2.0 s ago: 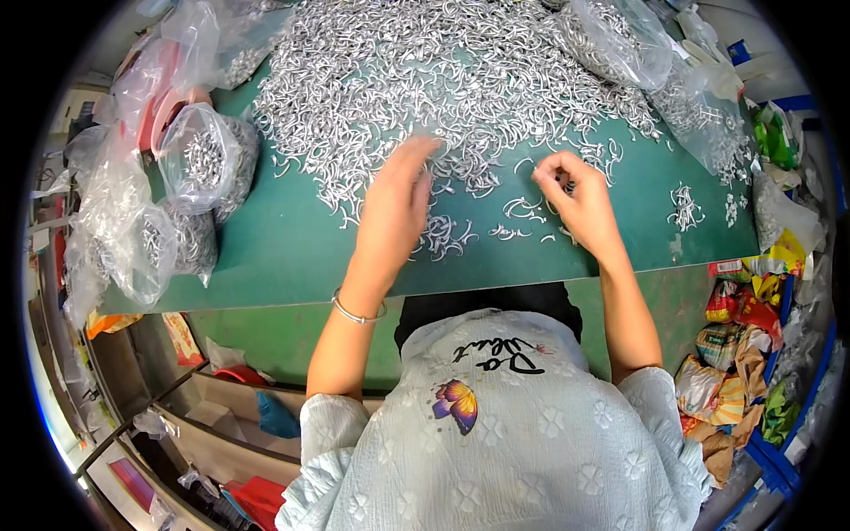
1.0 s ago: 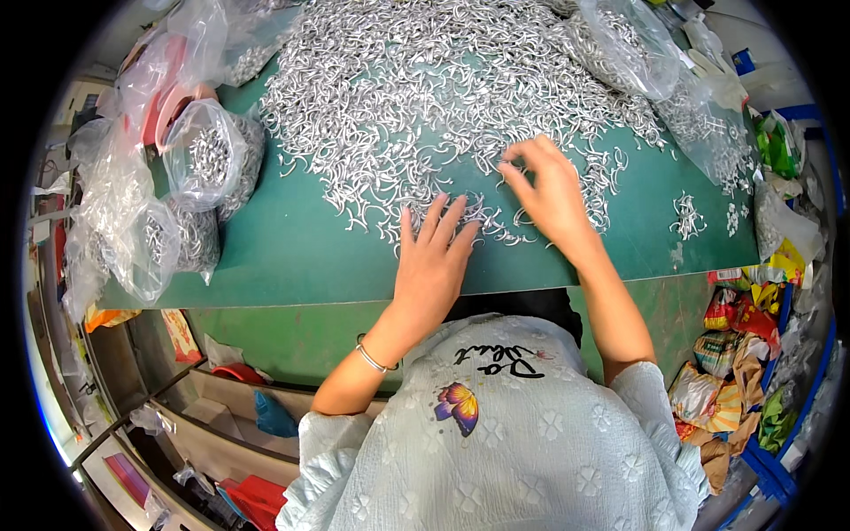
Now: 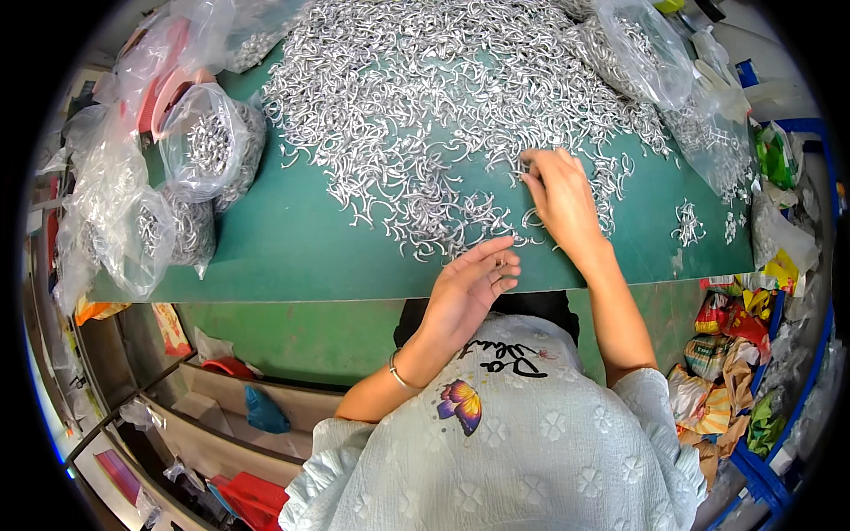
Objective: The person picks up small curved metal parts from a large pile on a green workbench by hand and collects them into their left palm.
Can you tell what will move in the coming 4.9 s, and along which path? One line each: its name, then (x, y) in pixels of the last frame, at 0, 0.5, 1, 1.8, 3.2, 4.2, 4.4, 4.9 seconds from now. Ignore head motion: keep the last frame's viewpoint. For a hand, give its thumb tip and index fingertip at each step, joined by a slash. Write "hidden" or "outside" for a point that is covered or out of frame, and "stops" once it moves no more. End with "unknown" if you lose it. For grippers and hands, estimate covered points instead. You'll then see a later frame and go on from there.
left hand: (488, 253)/(509, 240) (487, 266)/(510, 251) (493, 263)/(512, 252) (498, 229)/(517, 227) (495, 250)/(516, 247) (499, 262)/(517, 256) (501, 264)/(519, 256) (492, 264)/(511, 256)
right hand: (529, 175)/(527, 161) (555, 185)/(559, 175) (569, 187)/(573, 181) (545, 182)/(552, 181) (603, 141)/(596, 144) (527, 193)/(527, 174) (516, 191)/(522, 182) (548, 162)/(548, 174)

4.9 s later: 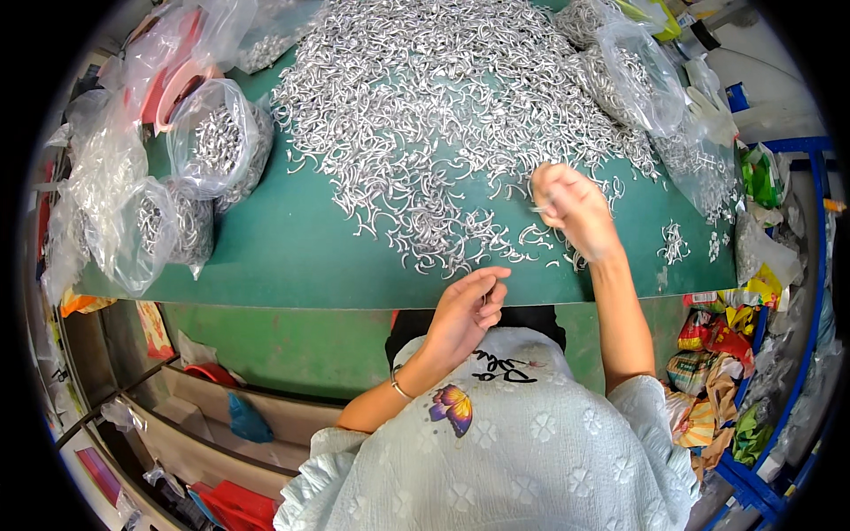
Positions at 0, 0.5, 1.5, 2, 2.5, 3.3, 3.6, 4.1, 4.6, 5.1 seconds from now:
bunch of small curved metal parts: (483, 300) (486, 302) (501, 308) (498, 308) (495, 308) (486, 322) (493, 324) (501, 328) (510, 269) (517, 208)
left hand: (489, 279)/(507, 272) (493, 281)/(511, 274) (505, 289)/(523, 284) (503, 288)/(521, 284) (501, 288)/(518, 283) (498, 299)/(519, 298) (501, 303)/(523, 301) (509, 306)/(528, 303) (526, 234)/(519, 226) (538, 218)/(546, 204)
right hand: (547, 184)/(546, 195) (555, 178)/(544, 192) (559, 175)/(557, 182) (531, 192)/(541, 199) (531, 204)/(543, 202) (546, 219)/(551, 211) (558, 240)/(565, 232) (578, 236)/(576, 235) (571, 226)/(570, 228) (616, 237)/(622, 256)

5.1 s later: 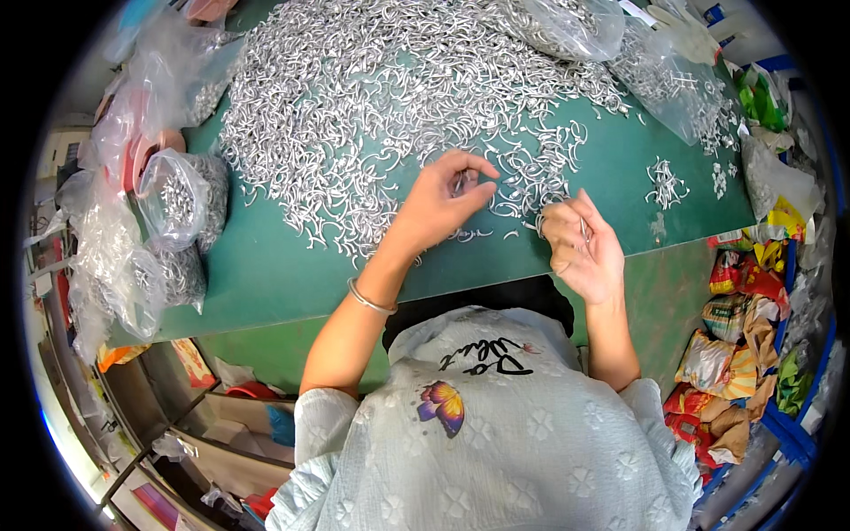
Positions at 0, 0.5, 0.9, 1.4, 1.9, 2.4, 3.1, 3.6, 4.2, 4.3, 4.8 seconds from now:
left hand: (484, 189)/(491, 171) (460, 178)/(468, 166) (491, 203)/(485, 191) (490, 209)/(491, 192) (547, 184)/(547, 154) (530, 216)/(541, 192) (549, 236)/(554, 219) (568, 235)/(570, 218) (525, 215)/(528, 187) (533, 191)/(532, 163) (528, 195)/(525, 182)
right hand: (585, 189)/(593, 211) (613, 212)/(598, 216) (548, 215)/(558, 200) (604, 203)/(610, 193) (590, 202)/(607, 188) (615, 208)/(619, 199) (574, 201)/(579, 194) (661, 183)/(647, 186) (573, 204)/(578, 191) (580, 172)/(590, 159) (548, 171)/(559, 163)

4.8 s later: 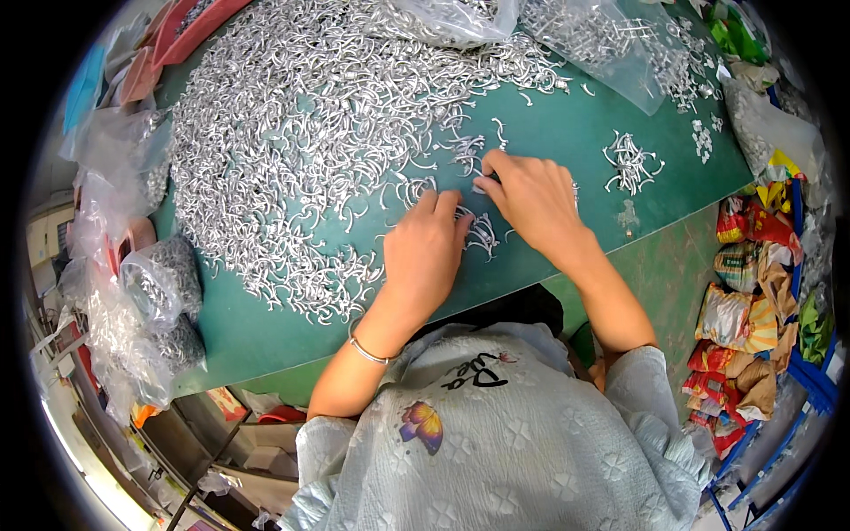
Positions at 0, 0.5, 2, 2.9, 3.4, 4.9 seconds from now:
left hand: (462, 216)/(455, 203) (443, 219)/(427, 187) (452, 209)/(445, 187) (447, 274)/(444, 243) (424, 275)/(417, 245) (356, 304)/(346, 285)
right hand: (483, 182)/(493, 168) (545, 139)/(526, 146) (541, 131)/(529, 145) (479, 196)/(480, 182) (479, 179)/(490, 165) (461, 231)/(462, 225)

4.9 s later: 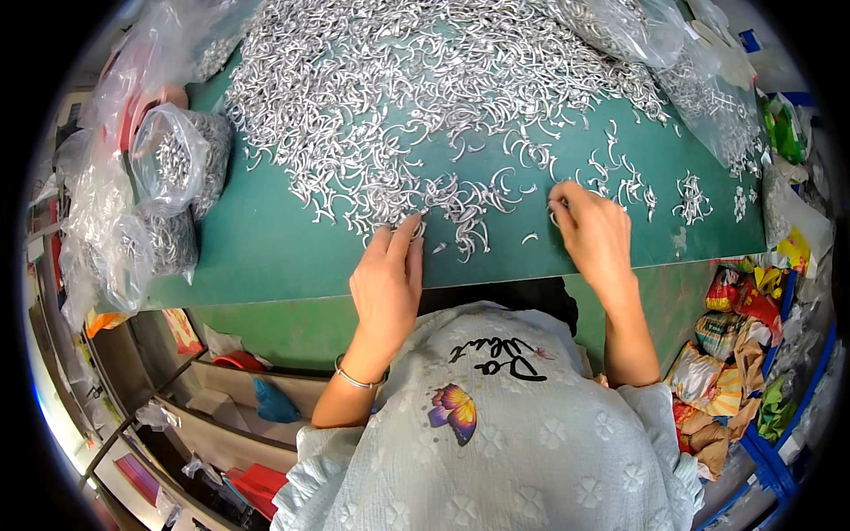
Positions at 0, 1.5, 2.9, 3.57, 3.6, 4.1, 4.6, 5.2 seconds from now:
left hand: (422, 242)/(419, 218) (398, 220)/(380, 189) (320, 256)/(316, 237) (293, 264)/(293, 238) (287, 267)/(290, 240) (294, 262)/(301, 243) (338, 167)/(323, 149) (337, 181)/(323, 155)
right hand: (554, 203)/(558, 199) (491, 198)/(491, 182) (423, 208)/(407, 191) (380, 182)/(389, 172) (385, 183)/(393, 171) (424, 159)/(416, 164) (396, 154)/(407, 141) (467, 96)/(450, 100)

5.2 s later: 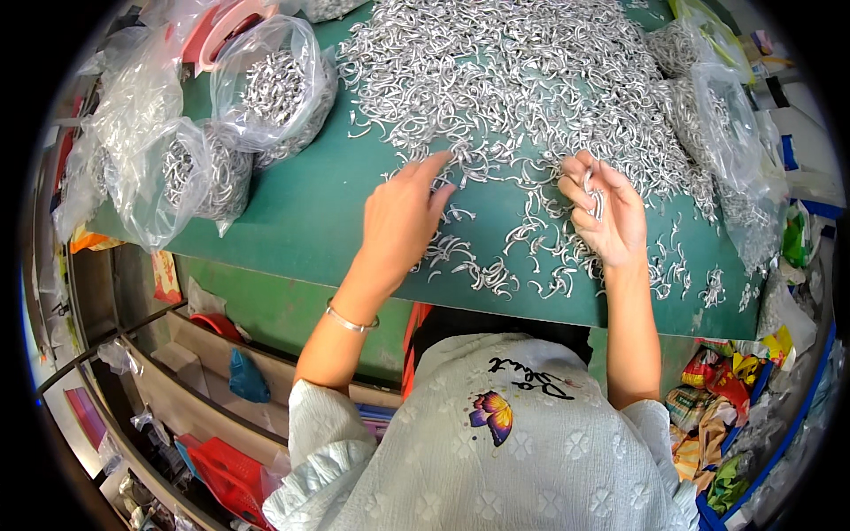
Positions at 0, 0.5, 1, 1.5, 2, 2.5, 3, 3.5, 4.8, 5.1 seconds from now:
bunch of small curved metal parts: hidden hidden hidden hidden hidden hidden (534, 198) hidden (511, 236) hidden
bunch of small curved metal parts: (594, 196) (586, 192) (578, 188) (593, 190) (589, 192) (585, 195) (616, 216) (629, 197) hidden (683, 234)
left hand: (445, 187)/(441, 156) (432, 202)/(435, 175) (443, 206)/(447, 176) (449, 190)/(452, 166) (462, 198)/(462, 174) (541, 194)/(537, 184) (551, 203)/(548, 192) (536, 197)/(541, 180) (542, 233)/(550, 230) (526, 236)/(540, 235)
right hand: (600, 162)/(589, 161) (522, 192)/(535, 186) (543, 183)/(545, 192) (566, 191)/(576, 185) (571, 194)/(579, 191) (567, 192)/(572, 188) (624, 171)/(599, 192) (606, 181)/(602, 185) (583, 190)/(588, 189) (691, 217)/(684, 217)

